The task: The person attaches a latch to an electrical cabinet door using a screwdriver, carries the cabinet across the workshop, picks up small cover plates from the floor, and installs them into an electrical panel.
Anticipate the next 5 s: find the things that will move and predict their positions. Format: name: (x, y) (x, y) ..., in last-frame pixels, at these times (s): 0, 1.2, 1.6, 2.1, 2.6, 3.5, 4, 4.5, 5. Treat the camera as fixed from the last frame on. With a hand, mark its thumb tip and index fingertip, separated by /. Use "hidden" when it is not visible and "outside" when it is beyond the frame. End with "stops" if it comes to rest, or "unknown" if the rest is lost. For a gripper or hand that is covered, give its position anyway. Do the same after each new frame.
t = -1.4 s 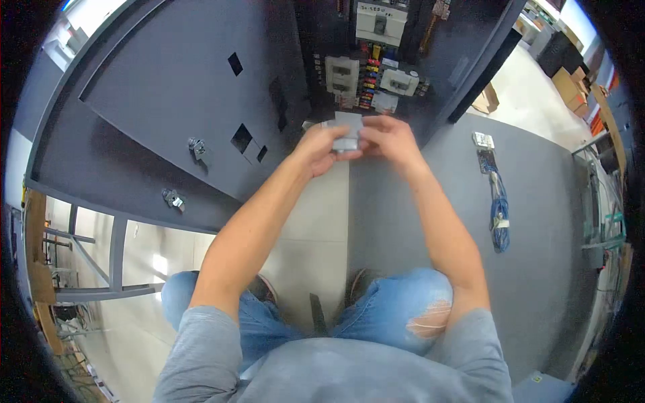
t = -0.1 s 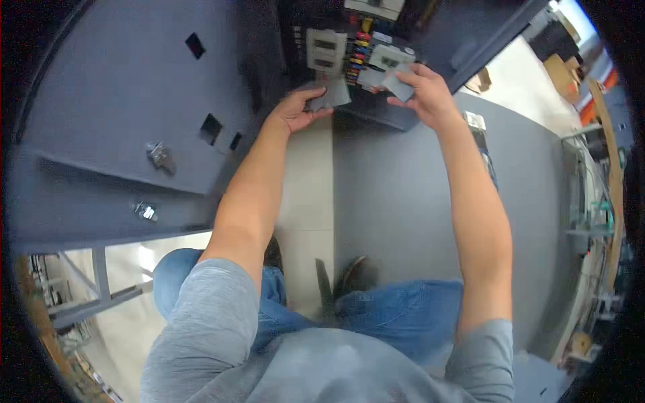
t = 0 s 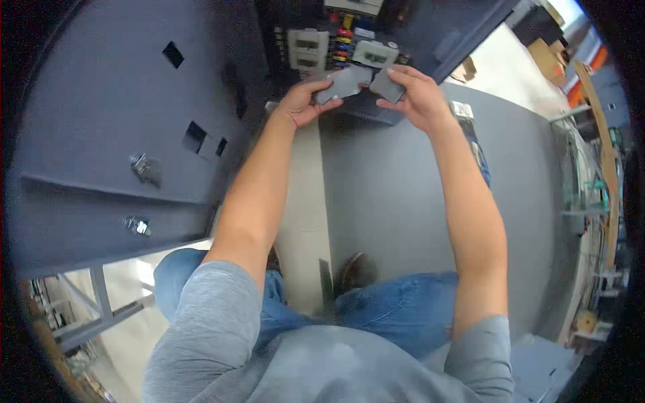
small gray cover plate: (345, 83) (356, 62) (339, 64) (306, 61) hidden hidden hidden hidden (337, 60)
small gray cover plate: (326, 93) (330, 91) (313, 85) (295, 90) hidden hidden hidden hidden hidden
small gray cover plate: (388, 86) (369, 87) (351, 89) (331, 83) (365, 97) (372, 104) (360, 100) (365, 98) (361, 90)
left hand: (327, 80)/(332, 77) (341, 70)/(344, 73) (325, 61)/(328, 67) (300, 62)/(306, 66) (270, 57)/(274, 61) (269, 48)/(274, 50) (275, 37)/(281, 40) (276, 49)/(285, 51) (333, 41)/(345, 46)
right hand: (392, 71)/(386, 68) (366, 67)/(365, 70) (342, 73)/(342, 77) (326, 66)/(327, 70) (354, 81)/(355, 85) (362, 87)/(363, 91) (348, 84)/(349, 87) (360, 87)/(358, 86) (354, 75)/(355, 80)

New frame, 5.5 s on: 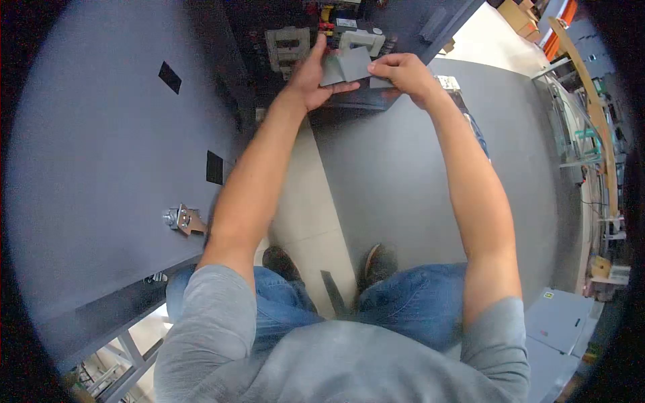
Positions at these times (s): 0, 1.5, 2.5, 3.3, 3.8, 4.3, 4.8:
small gray cover plate: (355, 63) (350, 67) (264, 92) (269, 78) (269, 76) (269, 67) hidden
small gray cover plate: (332, 71) (323, 90) hidden hidden hidden hidden hidden
small gray cover plate: (381, 83) (376, 87) (383, 96) (393, 105) (394, 104) (391, 106) (391, 110)
left hand: (325, 36)/(347, 48) (338, 71)/(340, 72) (253, 84)/(255, 81) (259, 68)/(255, 69) (258, 67)/(256, 68) (259, 59)/(260, 60) (265, 59)/(266, 62)
right hand: (370, 67)/(369, 71) (365, 73)/(362, 75) (375, 86)/(375, 90) (383, 93)/(385, 96) (383, 94)/(385, 97) (382, 97)/(382, 99) (385, 101)/(382, 101)

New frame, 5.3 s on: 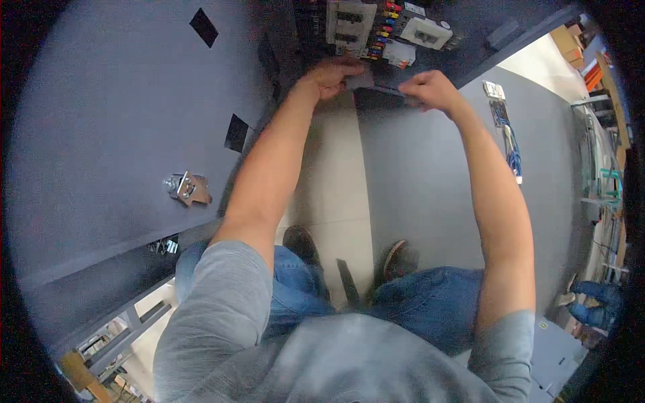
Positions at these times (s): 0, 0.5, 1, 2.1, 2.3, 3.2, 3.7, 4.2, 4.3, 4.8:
small gray cover plate: (359, 80) (384, 77) (390, 75) (379, 80) (377, 78) (382, 73) (382, 69) (390, 73) (390, 73) (344, 73)
small gray cover plate: (412, 101) (404, 95) (412, 89) (402, 93) (406, 93) (401, 87) (407, 84) (418, 86) (416, 84) (405, 77)
left hand: (364, 68)/(364, 64) (375, 71)/(376, 71) (373, 75)/(380, 74) (366, 74)/(369, 75) (366, 74)/(368, 73) (371, 73)/(370, 73) (365, 69)/(366, 69) (375, 74)/(377, 75) (374, 74)/(376, 75) (336, 54)/(341, 56)
right hand: (402, 88)/(406, 91) (394, 79)/(393, 83) (403, 71)/(402, 76) (390, 76)/(390, 79) (395, 74)/(402, 83) (393, 69)/(394, 73) (399, 68)/(395, 70) (409, 70)/(404, 73) (407, 67)/(403, 70) (398, 62)/(396, 65)

